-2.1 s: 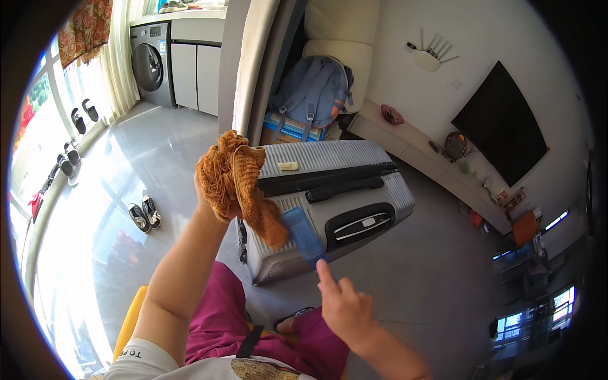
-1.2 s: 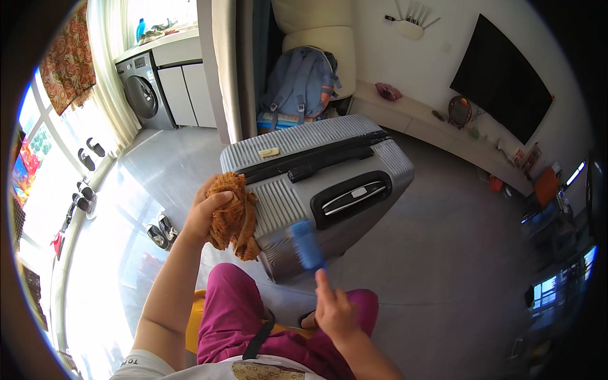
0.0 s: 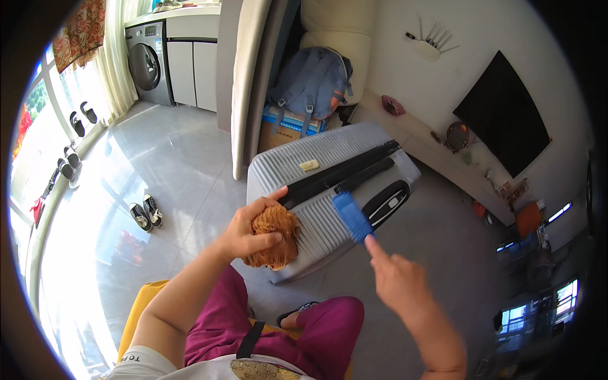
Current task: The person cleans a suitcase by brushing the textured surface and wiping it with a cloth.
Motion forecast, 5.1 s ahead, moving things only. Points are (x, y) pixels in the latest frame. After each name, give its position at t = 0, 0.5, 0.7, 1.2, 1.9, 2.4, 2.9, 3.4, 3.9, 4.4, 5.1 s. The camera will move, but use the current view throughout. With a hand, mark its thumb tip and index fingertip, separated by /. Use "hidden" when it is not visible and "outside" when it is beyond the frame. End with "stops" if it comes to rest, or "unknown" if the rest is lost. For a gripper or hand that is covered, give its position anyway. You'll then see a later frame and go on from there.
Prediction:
silver ribbed suitcase: (328, 192) (336, 195) (335, 198) (346, 200) (353, 201) (354, 202) (356, 203) (352, 205) (353, 206) (354, 205) (359, 211)
blue scrub brush: (352, 217) (336, 282) (333, 265) (326, 262) (335, 258) (335, 240) (327, 262) (330, 242) (349, 238) (324, 239) (336, 241)
orange knitted cloth: (274, 237) (276, 240) (276, 241) (291, 253) (302, 248) (303, 248) (303, 249) (301, 249) (304, 251) (302, 251) (297, 252)
left hand: (275, 236)/(280, 209) (280, 242)/(283, 215) (281, 243)/(284, 216) (294, 259)/(299, 233) (304, 254)/(310, 230) (306, 252)/(312, 228) (306, 253)/(310, 229) (305, 251)/(311, 228) (307, 252)/(311, 228) (304, 251)/(310, 228) (297, 250)/(308, 222)
right hand: (365, 274)/(359, 247) (325, 314)/(334, 300) (311, 297)/(325, 286) (307, 288)/(322, 278) (311, 280)/(326, 272) (315, 272)/(331, 262) (308, 281)/(323, 272) (313, 271)/(329, 261) (326, 268)/(344, 258) (308, 267)/(323, 260) (317, 272)/(334, 261)

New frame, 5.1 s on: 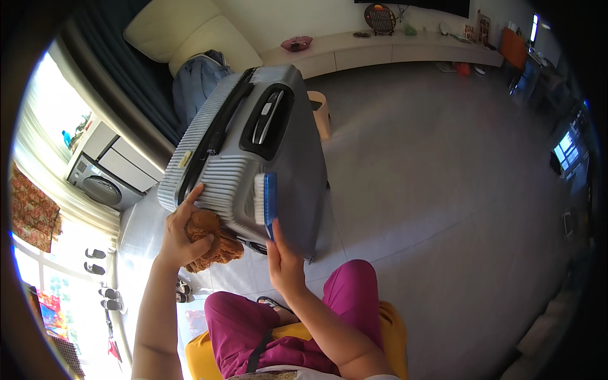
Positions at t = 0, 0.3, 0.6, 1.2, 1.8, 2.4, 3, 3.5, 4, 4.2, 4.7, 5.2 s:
silver ribbed suitcase: (249, 155) (258, 155) (258, 155) (258, 153) (253, 154) (254, 154) (255, 156) (254, 160) (255, 157) (255, 156) (257, 155) (262, 156)
blue scrub brush: (267, 200) (272, 211) (281, 214) (284, 222) (281, 193) (278, 217) (272, 219) (262, 209) (244, 201) (261, 241) (269, 229) (279, 227)
left hand: (207, 240)/(202, 207) (210, 239)/(204, 217) (209, 240)/(207, 195) (208, 239)/(205, 214) (208, 241)/(205, 216) (207, 240)/(205, 211) (204, 239)/(201, 217) (207, 238)/(204, 214) (207, 239)/(203, 219) (207, 238)/(202, 219) (206, 239)/(201, 218) (205, 238)/(205, 214)
right hand: (272, 246)/(281, 223) (270, 251)/(281, 230) (281, 243)/(289, 224) (285, 248)/(291, 230) (279, 234)/(287, 214) (279, 242)/(286, 224) (270, 254)/(280, 235) (260, 248)/(270, 225) (245, 246)/(256, 223) (265, 268)/(273, 251) (268, 263)/(276, 245) (274, 256)/(284, 242)

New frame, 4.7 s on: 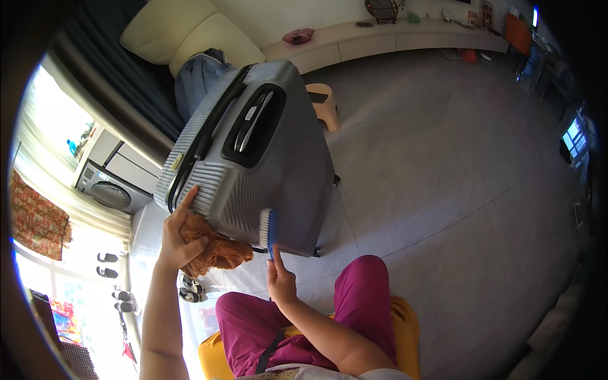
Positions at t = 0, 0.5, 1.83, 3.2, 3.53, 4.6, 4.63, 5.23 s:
silver ribbed suitcase: (247, 157) (252, 158) (257, 153) (257, 159) (235, 158) (233, 152) (234, 151) (244, 153)
blue scrub brush: (269, 230) (279, 228) (295, 197) (287, 231) (270, 231) (303, 210) (303, 206) (304, 212)
orange knitted cloth: (212, 247) (213, 249) (216, 245) (259, 225) (208, 199) (217, 249) stops
left hand: (200, 244)/(195, 224) (198, 244)/(198, 219) (207, 235)/(198, 184) (252, 230)/(245, 199) (199, 187)/(184, 144) (218, 243)/(186, 193) (216, 246)/(183, 197) (200, 242)/(180, 196)
right hand: (269, 264)/(276, 246) (275, 257)/(284, 242) (283, 218)/(291, 208) (288, 237)/(283, 244) (274, 235)/(270, 241) (298, 233)/(293, 234) (297, 226)/(293, 225) (294, 229)/(297, 224)

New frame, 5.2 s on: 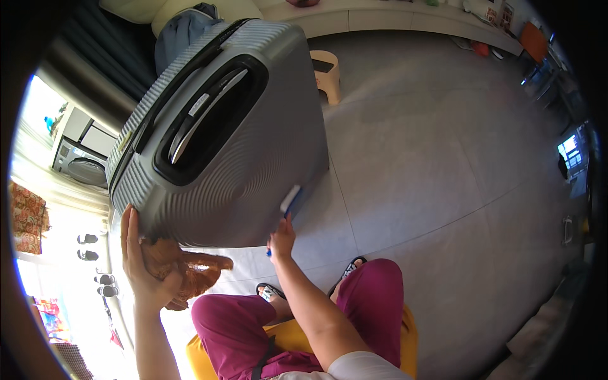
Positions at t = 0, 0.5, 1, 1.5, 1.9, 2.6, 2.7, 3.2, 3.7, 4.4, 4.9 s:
silver ribbed suitcase: (220, 138) (186, 140) (171, 166) (175, 181) (173, 188) (146, 217) (146, 217) (146, 217) (186, 160) (192, 149) (163, 153)
blue scrub brush: (292, 201) (291, 196) (193, 243) (239, 244) (256, 260) (163, 295) (159, 289) (147, 283) (125, 182) (156, 248) (167, 257)
orange knitted cloth: (183, 272) (184, 297) (151, 272) (191, 308) (208, 307) (182, 322) (193, 315) (215, 291) (176, 230) (289, 258) (178, 197)
left hand: (164, 264)/(133, 210) (189, 288)/(147, 214) (159, 269)/(127, 211) (190, 297)/(161, 261) (208, 299)/(181, 266) (171, 317)/(169, 285) (169, 319)/(167, 285) (153, 309)/(154, 279) (132, 201)/(134, 181) (167, 271)/(164, 246) (185, 278)/(139, 244)
right hand: (279, 222)/(282, 215) (280, 242)/(286, 223) (229, 291)/(216, 277) (275, 272)/(262, 254) (291, 280)/(276, 262) (203, 300)/(215, 262) (196, 317)/(209, 287) (220, 305)/(220, 289) (162, 206)/(176, 192) (303, 231)/(338, 202) (193, 237)/(174, 195)

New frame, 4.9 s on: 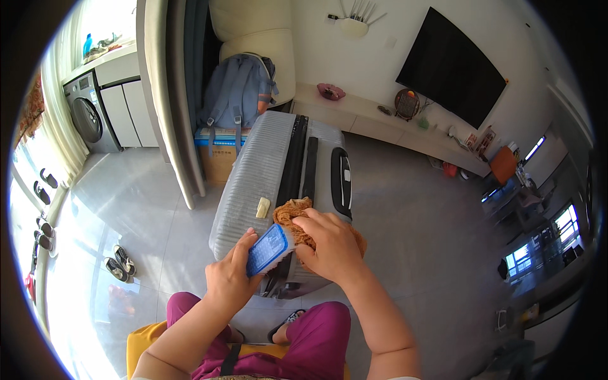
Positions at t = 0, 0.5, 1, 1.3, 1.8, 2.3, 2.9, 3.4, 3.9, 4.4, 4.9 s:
silver ribbed suitcase: (287, 195) (281, 199) (268, 205) (267, 205) (263, 209) (267, 205) (263, 214) (262, 217) (267, 220) (274, 223) (276, 214)
blue scrub brush: (268, 251) (253, 247) (229, 246) (201, 227) (200, 210) (217, 215) (208, 205) (220, 195) (235, 192) (245, 195) (216, 182)
orange knitted cloth: (302, 222) (326, 225) (355, 266) (274, 225) (346, 248) (265, 234) (260, 265) (260, 291) (255, 269) (287, 259) (256, 266)
left hand: (268, 267)/(253, 237) (260, 266)/(239, 231) (241, 273)/(220, 234) (215, 258)/(196, 225) (212, 244)/(194, 209) (229, 242)/(206, 221) (206, 231)/(198, 214) (221, 219)/(212, 207) (224, 218)/(223, 198) (241, 220)/(236, 200) (218, 204)/(212, 191)
right hand: (302, 243)/(298, 220) (336, 238)/(327, 212) (351, 263)/(351, 249) (269, 238)/(267, 215) (335, 234)/(346, 225) (261, 253)/(260, 229) (248, 271)/(247, 236) (255, 316)/(243, 308) (233, 291)/(232, 276) (284, 266)/(292, 234) (256, 279)/(246, 268)

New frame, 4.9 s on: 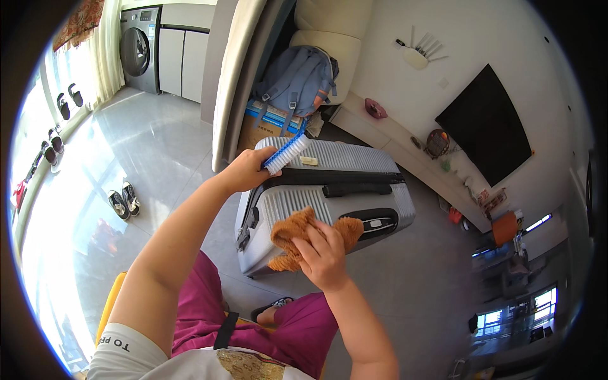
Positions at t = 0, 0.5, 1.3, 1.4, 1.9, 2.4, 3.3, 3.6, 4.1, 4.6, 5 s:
silver ribbed suitcase: (323, 199) (320, 197) (332, 198) (337, 201) (338, 198) (329, 198) (333, 201) (329, 202) stops
blue scrub brush: (285, 154) (245, 144) (259, 158) (291, 160) (305, 190) (286, 181) (275, 169) (268, 165) (277, 169) (268, 163) (279, 169)
orange knitted cloth: (306, 237) (334, 224) (344, 248) (339, 210) (364, 224) (389, 234) (319, 241) (340, 262) (295, 258) (310, 256) (363, 252)
left hand: (280, 173)/(277, 160) (267, 165)/(252, 157) (278, 189)/(251, 160) (293, 190)/(276, 163) (285, 209)/(285, 179) (269, 201)/(270, 175) (271, 187)/(259, 170) (267, 184)/(254, 164) (263, 186)/(258, 169) (263, 179)/(252, 162) (271, 186)/(259, 171)
right hand: (300, 249)/(297, 237) (326, 215)/(346, 194) (344, 246)/(356, 233) (319, 227)/(334, 200) (352, 229)/(364, 218) (387, 221)/(402, 214) (308, 245)/(314, 246) (349, 241)/(363, 235) (312, 235)/(320, 228) (317, 247)/(317, 235) (347, 236)/(351, 227)

